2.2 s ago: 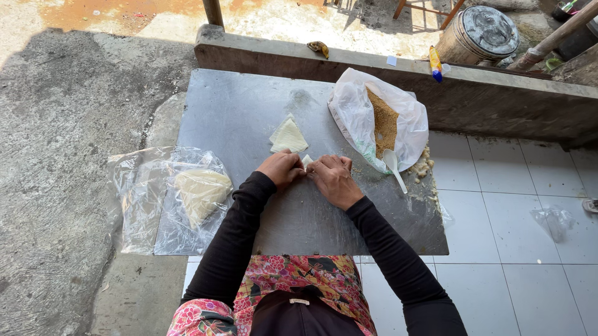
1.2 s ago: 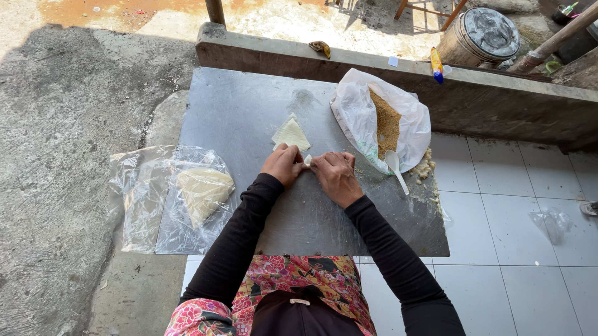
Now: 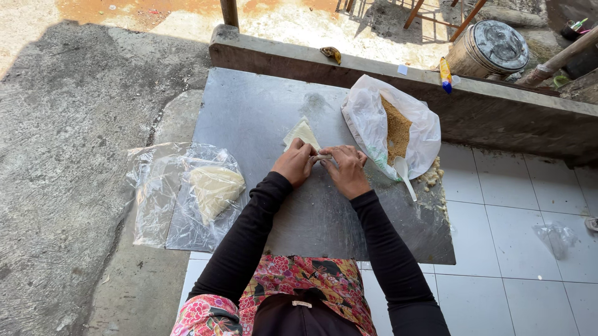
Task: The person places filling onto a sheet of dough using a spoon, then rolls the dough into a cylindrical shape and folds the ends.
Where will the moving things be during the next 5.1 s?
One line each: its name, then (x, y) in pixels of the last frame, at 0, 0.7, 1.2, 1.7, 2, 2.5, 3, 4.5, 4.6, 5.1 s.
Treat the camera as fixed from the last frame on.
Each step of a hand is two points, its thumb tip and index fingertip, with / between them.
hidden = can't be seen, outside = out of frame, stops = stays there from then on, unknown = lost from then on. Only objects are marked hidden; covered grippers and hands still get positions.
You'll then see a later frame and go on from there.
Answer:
white plastic spoon: (404, 174) (404, 174) (404, 174) (404, 174) (403, 173) (401, 137) (403, 143) (415, 155) (425, 158) (403, 160)
thin pale dough wrapper: (320, 158) (309, 283) hidden hidden hidden hidden hidden hidden hidden hidden
thin pale dough wrapper: (305, 136) (305, 141) (309, 154) (314, 160) stops
left hand: (315, 158)/(311, 153) (295, 150)/(288, 145) (300, 151)/(293, 146) (304, 158)/(298, 154) (303, 160)/(298, 155) (303, 160)/(299, 155) (304, 163)/(299, 158) (301, 157)/(297, 154) stops
right hand: (322, 162)/(322, 150) (312, 286)/(309, 278) (318, 254)/(321, 250) (404, 196)/(408, 189) (405, 182)/(413, 180) (408, 144)/(409, 141) (405, 149)/(409, 152) (420, 165)/(426, 163) (427, 168)/(433, 165) (339, 184)/(326, 167)

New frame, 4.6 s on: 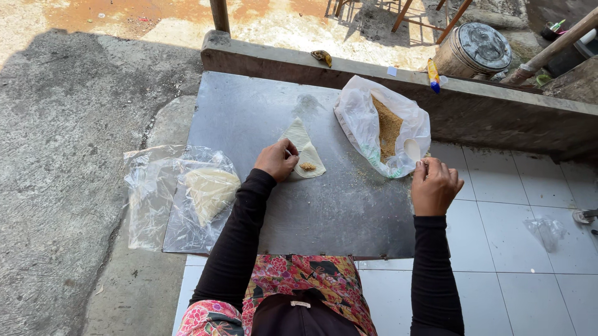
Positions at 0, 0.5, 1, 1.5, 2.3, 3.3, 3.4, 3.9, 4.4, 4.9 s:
white plastic spoon: (416, 154) (395, 157) stops
left hand: (296, 156)/(292, 153) (294, 156)/(296, 154) (302, 157)/(299, 155) (303, 165)/(300, 159) (299, 165)/(300, 157) (303, 166)/(300, 161) (303, 166)/(301, 161) (304, 165)/(302, 161) (302, 162)/(299, 156) (303, 165)/(298, 163)
right hand: (418, 163)/(423, 161) (333, 181)/(320, 165) (325, 169)/(321, 162) (326, 166)/(320, 159) (310, 166)/(310, 160) (310, 175)/(311, 160) (311, 175)/(311, 160) (312, 164)/(313, 157) (309, 169)/(312, 163) (309, 167)/(310, 156)

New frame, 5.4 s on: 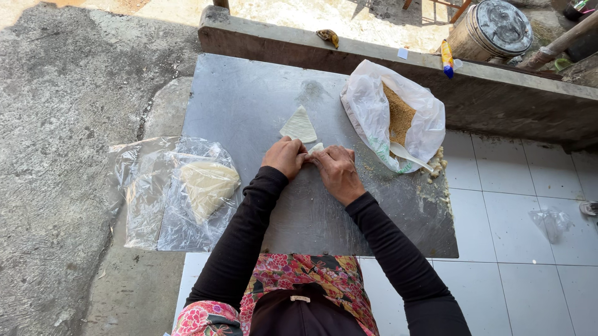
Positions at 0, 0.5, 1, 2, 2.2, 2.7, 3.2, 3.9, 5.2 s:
thin pale dough wrapper: (313, 151) (311, 151) (313, 150) (310, 151) (312, 152) (315, 154) (303, 300) hidden hidden
thin pale dough wrapper: (299, 126) (299, 126) (299, 126) (299, 126) (299, 126) (299, 126) (300, 128) (308, 145) (311, 153)
left hand: (307, 155)/(300, 154) (308, 153)/(301, 152) (308, 153)/(303, 150) (308, 159)/(306, 149) (308, 153)/(303, 148) (310, 150)/(305, 149) (289, 133)/(278, 130) (296, 146)/(290, 146) (299, 154)/(294, 147)
right hand: (313, 161)/(312, 155) (314, 157)/(314, 152) (317, 155)/(315, 150) (326, 164)/(315, 143) (330, 158)/(315, 138) (319, 158)/(315, 149) (310, 299)/(306, 290) (343, 288)/(331, 273) (409, 169)/(415, 165)

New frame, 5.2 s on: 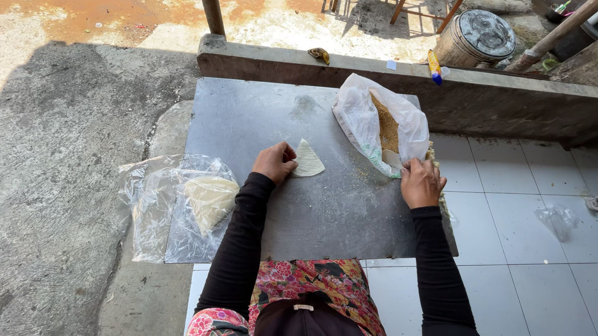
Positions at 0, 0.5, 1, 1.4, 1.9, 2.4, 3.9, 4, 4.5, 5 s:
white plastic spoon: (397, 162) (398, 142) (388, 134) (396, 132) (396, 130) (316, 162) (393, 168) stops
right hand: (403, 171)/(409, 167) (405, 148)/(409, 149) (394, 139)/(399, 141) (402, 137)/(406, 141) (402, 134)/(402, 137) (328, 165)/(331, 163) (326, 186)/(323, 174) (327, 181)/(320, 172) (316, 163)/(318, 159) (303, 174)/(304, 163)

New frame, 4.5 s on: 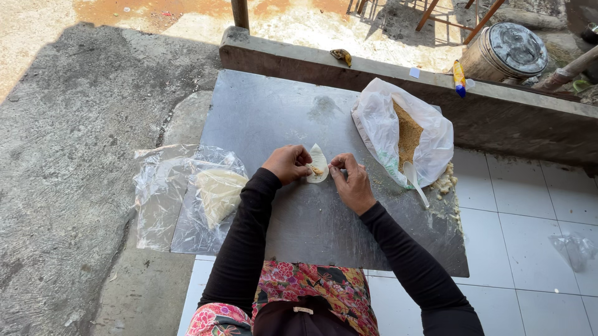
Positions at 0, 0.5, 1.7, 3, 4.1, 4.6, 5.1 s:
thin pale dough wrapper: (317, 166) (314, 166) (312, 161) (314, 161) (314, 159) (313, 157) (317, 152)
left hand: (310, 171)/(307, 161) (310, 170)/(306, 162) (306, 176)/(305, 171) (310, 169)/(304, 168) (310, 164)/(305, 161) (312, 159)/(308, 154) (310, 151)/(307, 144)
right hand: (332, 167)/(335, 162) (318, 176)/(320, 166) (320, 176)/(318, 168) (315, 177)/(318, 166) (321, 165)/(317, 159) (326, 165)/(318, 147) (326, 149)/(314, 132)

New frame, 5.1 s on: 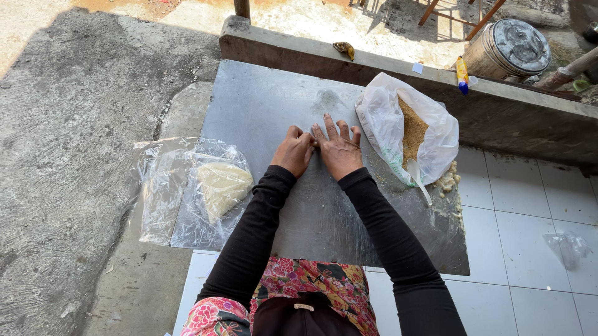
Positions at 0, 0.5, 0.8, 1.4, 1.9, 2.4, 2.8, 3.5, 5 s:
thin pale dough wrapper: (319, 148) (322, 143) (324, 146) (333, 152) (331, 153) (332, 152) (328, 156) (327, 155) (330, 160)
left hand: (311, 147)/(309, 140) (315, 144)/(312, 141) (322, 145)/(316, 144) (326, 148)/(320, 151) (327, 147)/(321, 159) (330, 152)/(327, 151) (328, 156)/(327, 154) (327, 156)/(322, 156) (327, 158)/(330, 160)
right hand: (328, 145)/(316, 127) (329, 145)/(324, 134) (328, 147)/(326, 142) (336, 161)/(336, 143) (335, 155)/(338, 152) (337, 155)/(347, 145) (389, 187)/(384, 178) (450, 181)/(442, 170) (338, 170)/(341, 158)

